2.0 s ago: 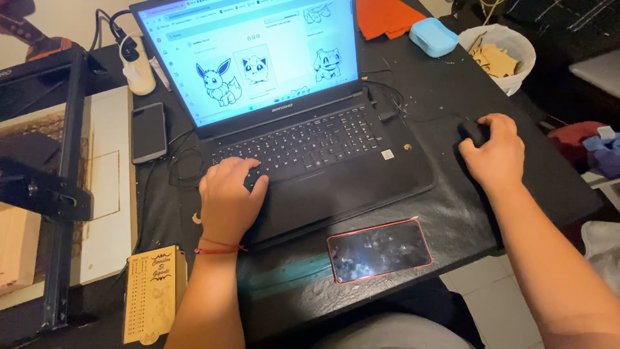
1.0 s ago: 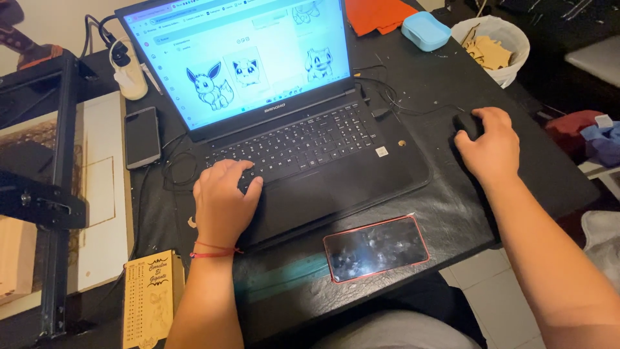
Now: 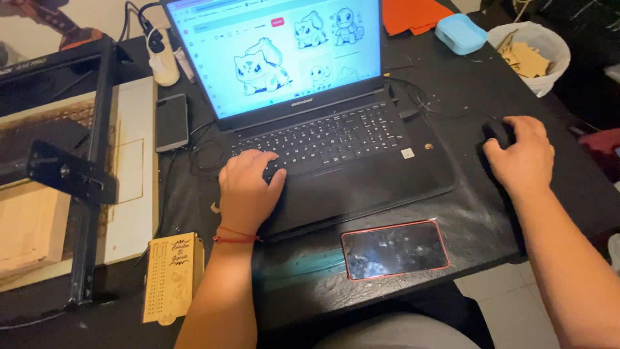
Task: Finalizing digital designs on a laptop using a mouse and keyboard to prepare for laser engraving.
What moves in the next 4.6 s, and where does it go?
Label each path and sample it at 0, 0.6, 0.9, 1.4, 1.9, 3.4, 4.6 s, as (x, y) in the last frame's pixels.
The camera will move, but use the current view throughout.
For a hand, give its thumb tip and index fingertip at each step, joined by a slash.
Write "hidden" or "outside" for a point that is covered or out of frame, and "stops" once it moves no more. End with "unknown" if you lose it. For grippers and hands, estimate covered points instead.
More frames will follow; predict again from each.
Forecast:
right hand: (493, 141)/(504, 122) (494, 143)/(509, 121) (493, 144)/(504, 121) (491, 144)/(501, 122) (485, 148)/(492, 125) (488, 144)/(500, 124) (489, 145)/(500, 124)

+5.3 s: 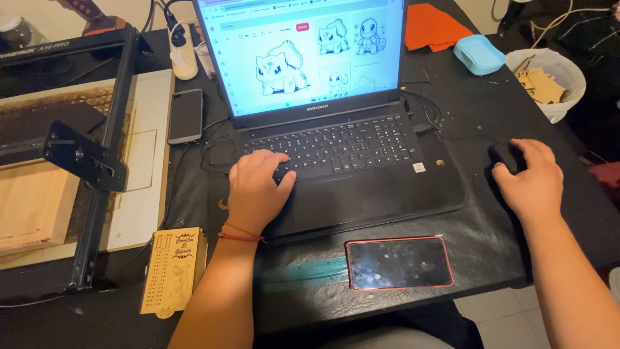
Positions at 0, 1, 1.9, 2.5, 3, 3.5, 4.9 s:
left hand: (289, 173)/(286, 161) (295, 186)/(279, 163) (297, 180)/(283, 156) stops

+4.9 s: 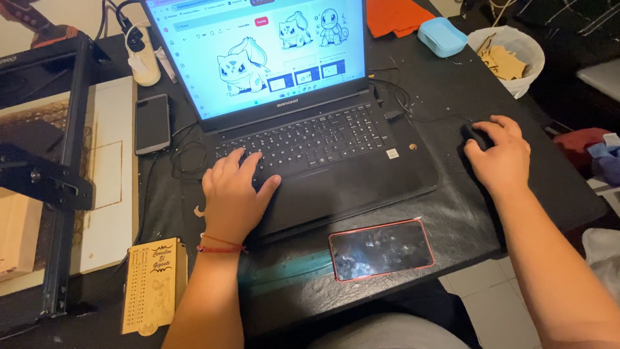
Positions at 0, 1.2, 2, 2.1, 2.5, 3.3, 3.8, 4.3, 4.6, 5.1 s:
left hand: (276, 178)/(258, 156) (277, 182)/(259, 159) (365, 141)/(344, 117) (363, 139)/(340, 117) (361, 134)/(339, 114) (364, 133)/(340, 112) (365, 130)/(341, 114) (364, 131)/(341, 113) (329, 165)/(302, 135) (295, 199)/(267, 160)

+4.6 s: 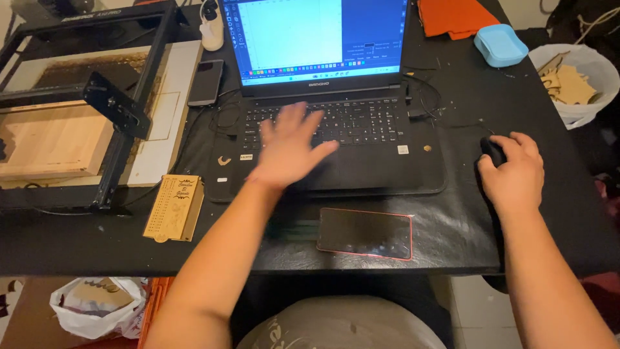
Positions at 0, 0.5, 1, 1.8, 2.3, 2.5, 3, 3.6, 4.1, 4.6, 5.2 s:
left hand: (334, 143)/(320, 113) (300, 168)/(285, 129) (298, 163)/(283, 125) (267, 169)/(259, 154) stops

